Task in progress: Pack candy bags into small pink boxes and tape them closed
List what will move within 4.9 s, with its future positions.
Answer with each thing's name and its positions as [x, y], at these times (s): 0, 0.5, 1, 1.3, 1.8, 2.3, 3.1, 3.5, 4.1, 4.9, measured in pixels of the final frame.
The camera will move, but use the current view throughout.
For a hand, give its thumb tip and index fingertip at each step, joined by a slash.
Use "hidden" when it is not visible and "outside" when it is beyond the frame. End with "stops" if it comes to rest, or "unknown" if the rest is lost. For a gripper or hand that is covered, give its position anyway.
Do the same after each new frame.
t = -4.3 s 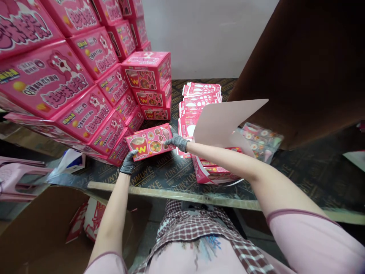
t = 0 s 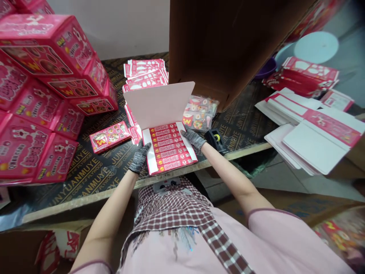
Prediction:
left hand: [152, 143]/[149, 139] [153, 142]/[149, 138] [145, 133]/[145, 133] [161, 156]/[161, 145] [159, 174]/[161, 167] [159, 176]/[160, 170] [174, 169]/[178, 164] [173, 168]/[180, 163] [184, 166]/[187, 164] [186, 157]/[192, 154]
right hand: [179, 127]/[178, 127] [180, 135]/[180, 132] [179, 121]/[174, 121] [181, 153]/[178, 138] [186, 168]/[181, 154] [189, 164]/[186, 159] [194, 164]/[189, 160] [199, 158]/[200, 157] [190, 169]/[189, 169] [228, 147]/[227, 148]

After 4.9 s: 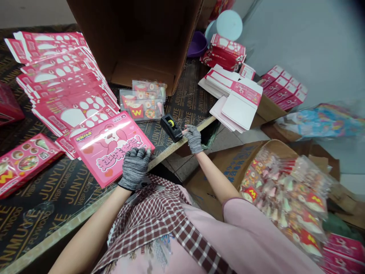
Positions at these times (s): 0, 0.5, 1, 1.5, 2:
left hand: [143, 156]/[149, 150] [139, 159]/[145, 154] [137, 164]/[141, 157] [139, 159]/[144, 155] [140, 157]/[142, 156]
right hand: [183, 132]/[182, 132] [185, 137]/[184, 142] [148, 158]/[144, 165] [177, 131]/[179, 132] [184, 132]/[183, 132]

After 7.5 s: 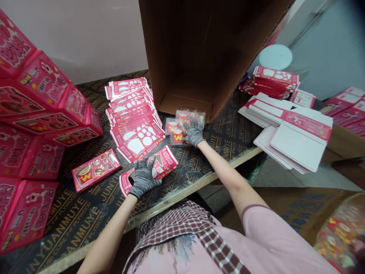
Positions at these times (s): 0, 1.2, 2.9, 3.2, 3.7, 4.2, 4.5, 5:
small pink windowed candy box: [149, 170] [138, 183] [162, 176] [164, 168] [171, 164] [166, 175] [166, 177] [167, 180]
clear bag of candy: [190, 120] [187, 195] [146, 148] [154, 145] [171, 149] hidden hidden hidden
left hand: [158, 180]/[153, 158] [145, 192]/[153, 174] [151, 182]/[149, 156] [155, 175]/[145, 157] [166, 183]/[162, 172] unknown
right hand: [175, 140]/[179, 129] [176, 187]/[174, 182] [172, 173]/[163, 161] [169, 173]/[169, 167] [180, 145]/[173, 147] [175, 156]/[169, 151] [176, 161]/[171, 156] [173, 168]/[172, 167]

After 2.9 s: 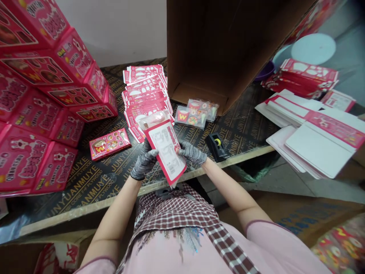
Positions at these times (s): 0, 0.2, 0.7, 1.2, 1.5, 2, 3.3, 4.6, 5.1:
small pink windowed candy box: [167, 151] [170, 145] [177, 144] [171, 150] [171, 151] [172, 154] [185, 149] [188, 147] [181, 145]
clear bag of candy: [156, 121] [163, 121] [179, 129] hidden hidden hidden hidden hidden hidden
left hand: [157, 151]/[157, 132] [161, 149]/[154, 133] [170, 161]/[167, 152] unknown
right hand: [177, 149]/[169, 141] [174, 150]/[174, 147] [188, 125]/[181, 128] [182, 133]/[176, 130] [182, 137]/[179, 133] [178, 143]/[178, 144] [228, 156]/[228, 157] [185, 152]/[187, 167] [201, 124]/[191, 132]

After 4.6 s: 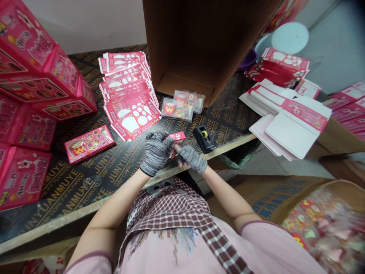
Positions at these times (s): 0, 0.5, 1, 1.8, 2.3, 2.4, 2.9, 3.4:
small pink windowed candy box: [174, 143] [167, 141] [160, 150] [162, 157] [170, 145] stops
left hand: [172, 142]/[172, 140] [155, 159]/[151, 147] [145, 141]/[145, 135] [152, 157]/[152, 156] [162, 147]/[166, 140] stops
right hand: [171, 148]/[175, 163] [187, 118]/[177, 126] [168, 133]/[166, 130] [168, 144]/[170, 146] [213, 144]/[215, 144] [211, 145]/[212, 146] [215, 149]/[217, 152] [182, 150]/[168, 149]

